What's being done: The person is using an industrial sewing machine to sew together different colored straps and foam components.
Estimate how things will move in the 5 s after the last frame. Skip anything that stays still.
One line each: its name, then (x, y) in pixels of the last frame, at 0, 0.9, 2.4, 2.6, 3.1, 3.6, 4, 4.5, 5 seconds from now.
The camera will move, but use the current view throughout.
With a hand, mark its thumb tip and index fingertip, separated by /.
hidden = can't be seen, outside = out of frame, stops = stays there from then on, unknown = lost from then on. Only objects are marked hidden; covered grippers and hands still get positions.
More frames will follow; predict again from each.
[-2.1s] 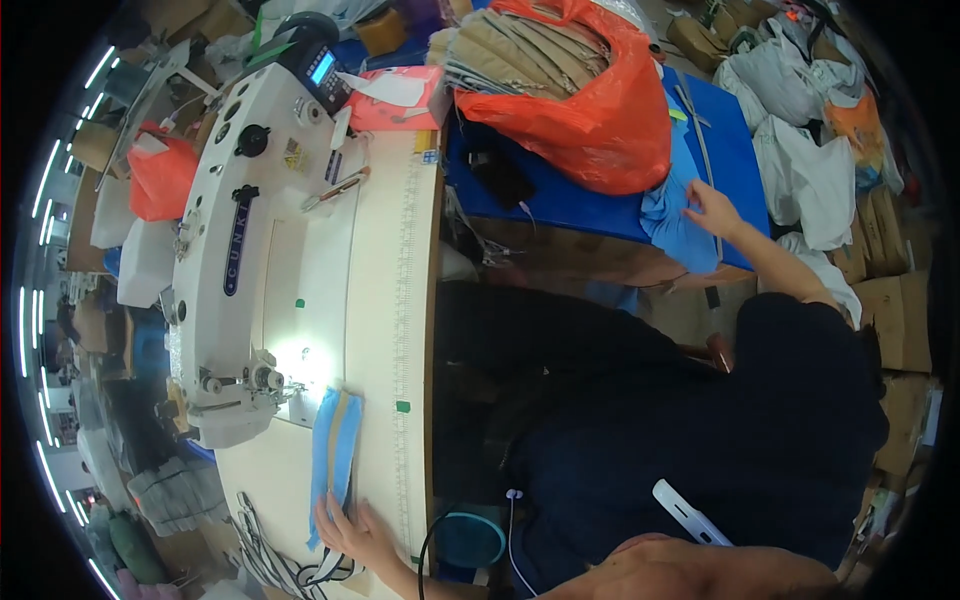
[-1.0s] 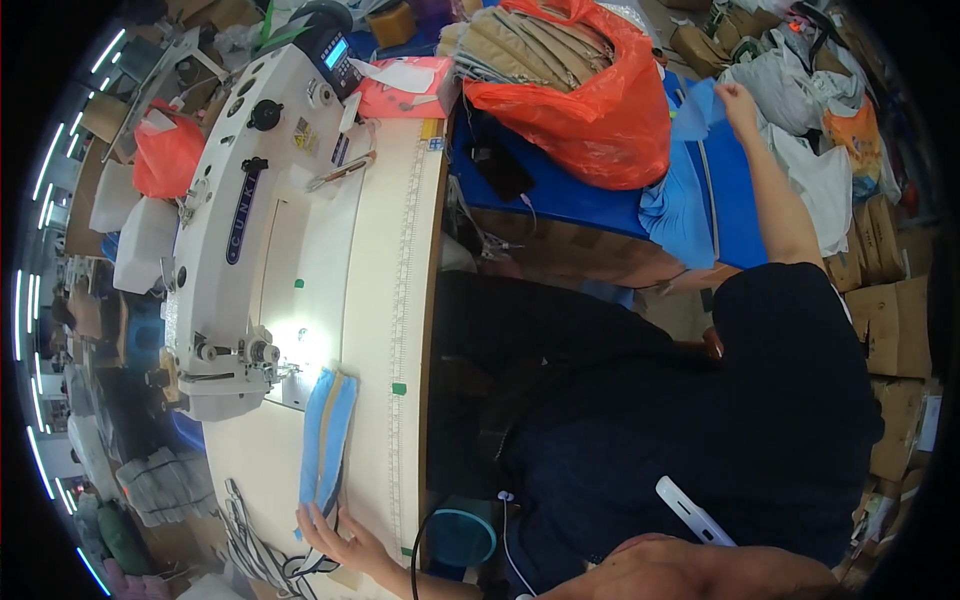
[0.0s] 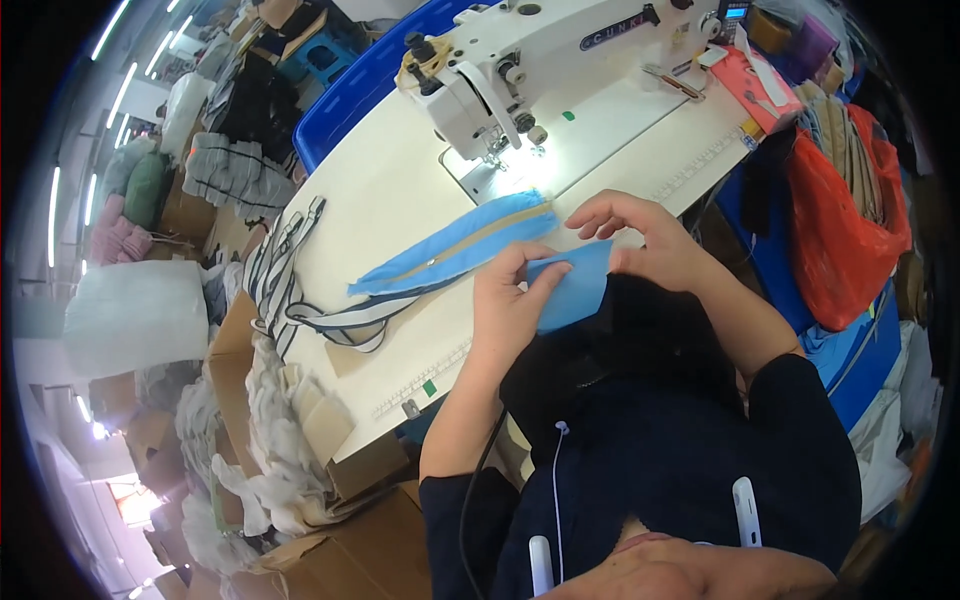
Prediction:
plain blue fabric strip: (573, 285) (427, 263) (451, 260) (451, 261) (448, 266) (452, 266) (453, 265) (447, 267) (438, 266)
blue zipper panel with striped strap: (453, 246) hidden (447, 272) (445, 275) (446, 279) (446, 278) (447, 277) (441, 279) (433, 285)
left hand: (561, 268)/(553, 259) (337, 295)/(325, 293) (510, 222)/(497, 221) (510, 222)/(497, 223) (513, 217)/(502, 220) (513, 211)/(502, 212) (511, 216)/(499, 219) (498, 213)/(488, 215) (492, 210)/(486, 215)
right hand: (598, 250)/(574, 231) (538, 204)/(554, 198) (530, 218)/(544, 215) (528, 213)/(545, 214) (531, 215)/(546, 214) (533, 227)/(541, 210) (532, 229)/(542, 210) (531, 222)/(533, 203) (522, 313)/(506, 255)

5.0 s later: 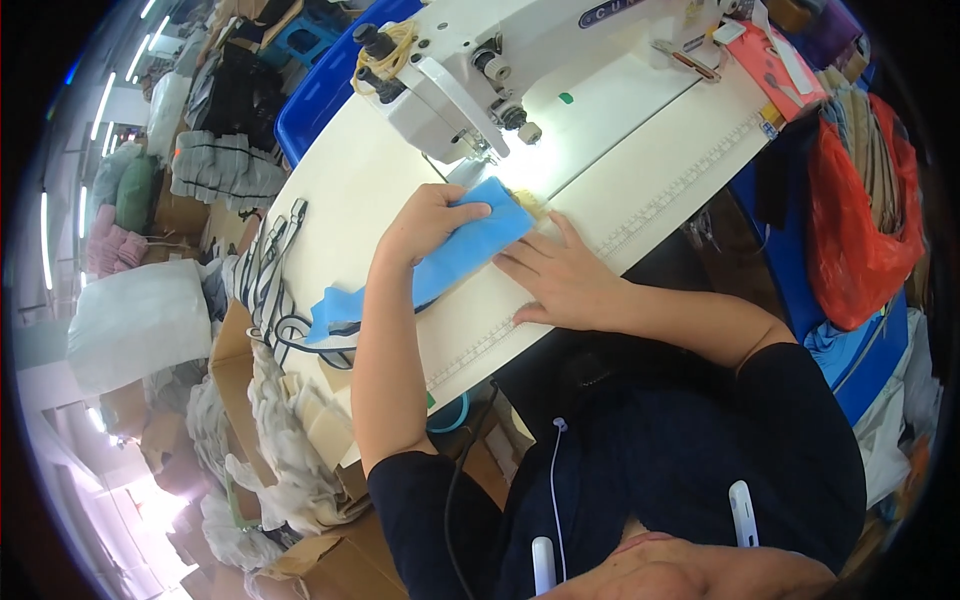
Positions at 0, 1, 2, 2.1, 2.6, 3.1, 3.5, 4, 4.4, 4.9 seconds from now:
plain blue fabric strip: (429, 273) (444, 264) (447, 259) (444, 258) (406, 276) (413, 278) (413, 280) (412, 280) (406, 266) (410, 256)
blue zipper panel with striped strap: (425, 292) (441, 281) (442, 279) (440, 279) (401, 301) (413, 306) (413, 308) (413, 307) (407, 295) (414, 283)
tan fabric strip: (336, 375) (336, 375) (336, 375) (336, 375) (339, 369) (334, 366) (334, 363) (332, 358) stops
left hand: (484, 209)/(478, 212) (503, 199)/(493, 201) (508, 200)/(489, 197) (507, 201)/(489, 196) (506, 197)/(473, 173) (523, 234)/(515, 202) (526, 236)/(515, 205) unknown
right hand: (521, 319)/(502, 258) (553, 273)/(538, 259) (563, 210)/(541, 210) (561, 212)/(541, 209) (559, 210)/(546, 209) (562, 218)/(545, 216) (573, 211)/(556, 217) (576, 209)/(555, 218) (565, 187)/(542, 196) (562, 187)/(541, 195)

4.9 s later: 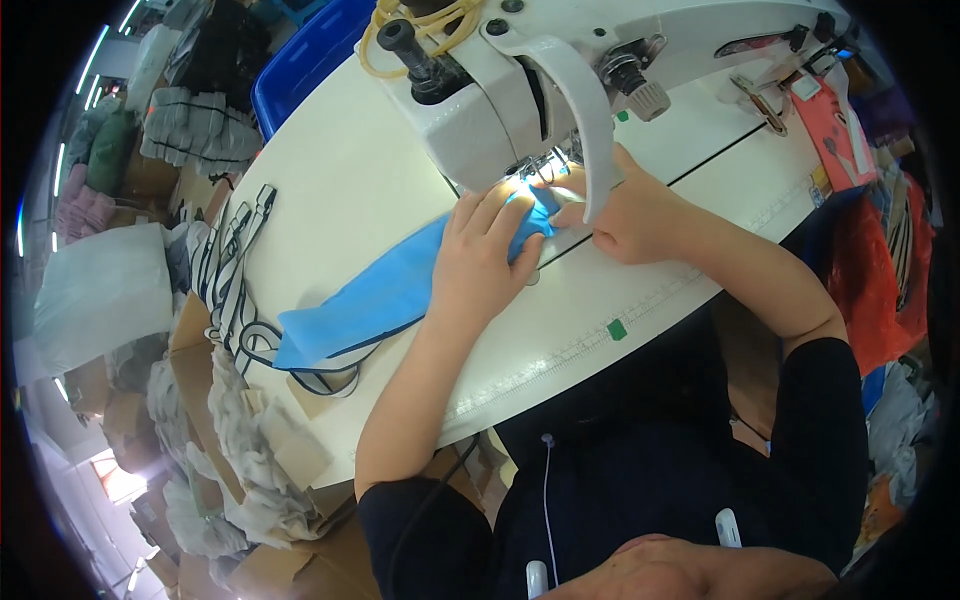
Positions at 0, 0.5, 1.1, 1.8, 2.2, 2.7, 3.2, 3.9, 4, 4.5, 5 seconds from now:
blue zipper panel with striped strap: (405, 315) (402, 314) (402, 313) (395, 313) (389, 307) stops
left hand: (533, 239)/(526, 205) (529, 237)/(522, 202) (531, 234)/(528, 207) (524, 223)/(517, 204) (515, 218)/(505, 196) (514, 218)/(509, 197) (516, 216)/(512, 205) (512, 216)/(511, 203) (511, 215)/(510, 202) (520, 222)/(509, 201) (507, 217)/(503, 200)
right hand: (596, 218)/(571, 224) (595, 222)/(562, 226) (591, 230)/(566, 227) (592, 219)/(561, 218) (590, 212)/(544, 206) (589, 201)/(556, 203) (592, 202)/(556, 205) (590, 201)/(545, 208) (589, 198)/(548, 205) (553, 194)/(547, 189) (546, 197)/(561, 192)

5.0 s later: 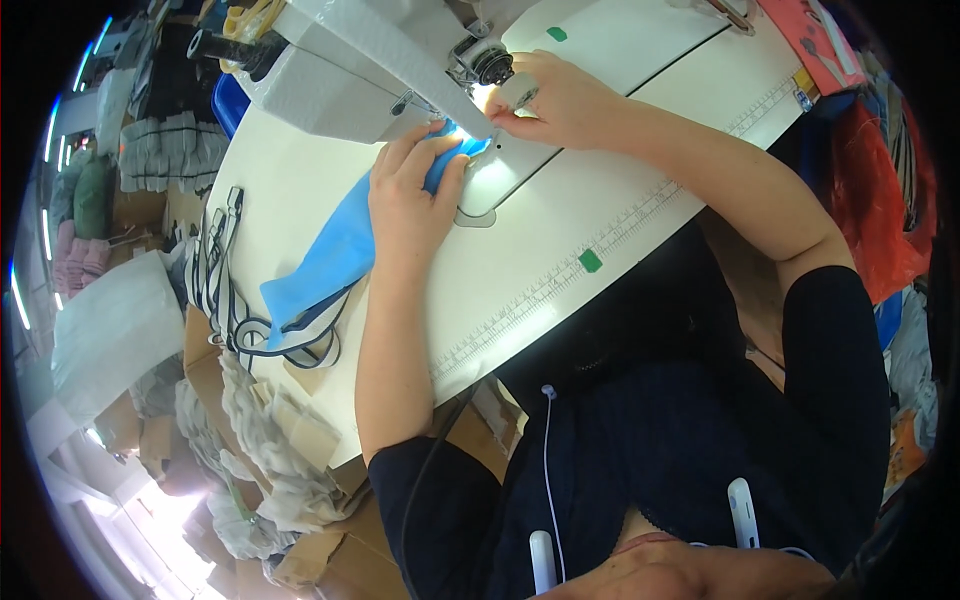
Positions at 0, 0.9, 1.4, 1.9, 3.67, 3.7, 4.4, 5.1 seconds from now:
plain blue fabric strip: (346, 240) (345, 240) (344, 239) (343, 240) (344, 241) (344, 241) (336, 230) (340, 220)
left hand: (459, 161)/(451, 144) (476, 168)/(454, 143) (477, 163)/(455, 143) (461, 164)/(448, 137) (463, 160)/(458, 148) (463, 159)/(459, 149) (445, 141)/(438, 129) (442, 133)/(425, 126)
right hand: (494, 132)/(512, 125) (510, 138)/(506, 135) (521, 125)/(499, 124) (491, 121)/(512, 115) (521, 132)/(501, 140) (521, 135)/(502, 141) (524, 120)/(490, 121) (521, 116)/(499, 125)

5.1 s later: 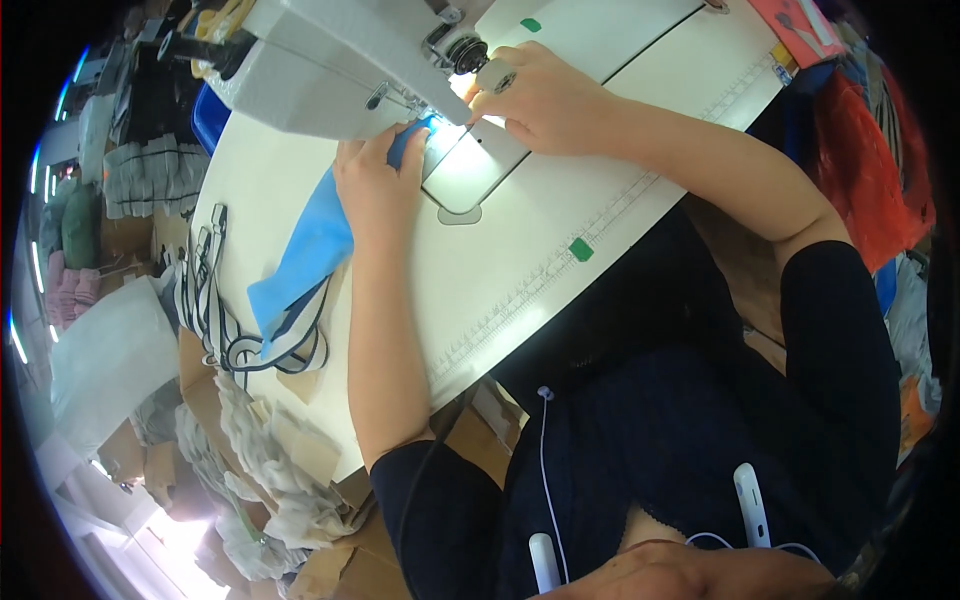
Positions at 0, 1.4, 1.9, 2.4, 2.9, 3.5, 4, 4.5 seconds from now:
plain blue fabric strip: (322, 229) (363, 314) (179, 397) (207, 376) (294, 404) (294, 436) (299, 439) (297, 458)
blue zipper panel with striped strap: (324, 273) (373, 321) (246, 445) (183, 373) (310, 388) (284, 359) (309, 324) (217, 379)
tan fabric strip: (298, 385) (298, 385) (298, 385) (298, 385) (298, 385) (352, 295) (382, 270) (370, 290)
left hand: (420, 135)/(402, 129) (416, 280)/(388, 259) (97, 387)/(99, 331) (90, 365)/(97, 340) (274, 379)/(285, 370) (336, 405)/(346, 389) (342, 250)/(315, 231) (170, 394)/(153, 391)
right hand: (498, 112)/(477, 122) (476, 215)/(447, 175) unknown

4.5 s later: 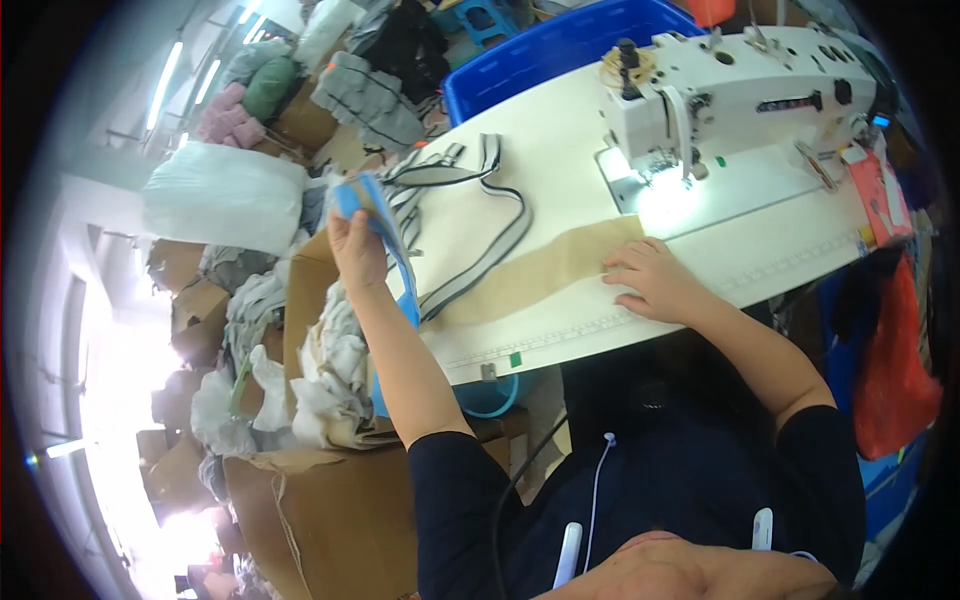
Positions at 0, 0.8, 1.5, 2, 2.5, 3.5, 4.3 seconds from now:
plain blue fabric strip: (398, 337) (422, 332) (476, 307) (472, 296) (469, 301) (471, 297) (471, 290)
blue zipper panel with striped strap: (391, 240) (559, 262) (583, 243) (586, 240) (578, 247) (583, 244) (587, 236)
tan fabric strip: (537, 271) (558, 271) (585, 262) (582, 254) stops
left hand: (362, 211)/(350, 198) (620, 230)/(617, 218) (637, 208)/(637, 203) (630, 216)/(623, 211) (632, 225)/(623, 215) (634, 221)/(624, 213) (632, 216)/(622, 209)
right hand: (623, 303)/(613, 283) (644, 298)/(635, 275) (662, 287)/(658, 249) (659, 287)/(657, 255) (661, 291)/(659, 260) (689, 247)/(665, 230) (689, 246)/(666, 229)

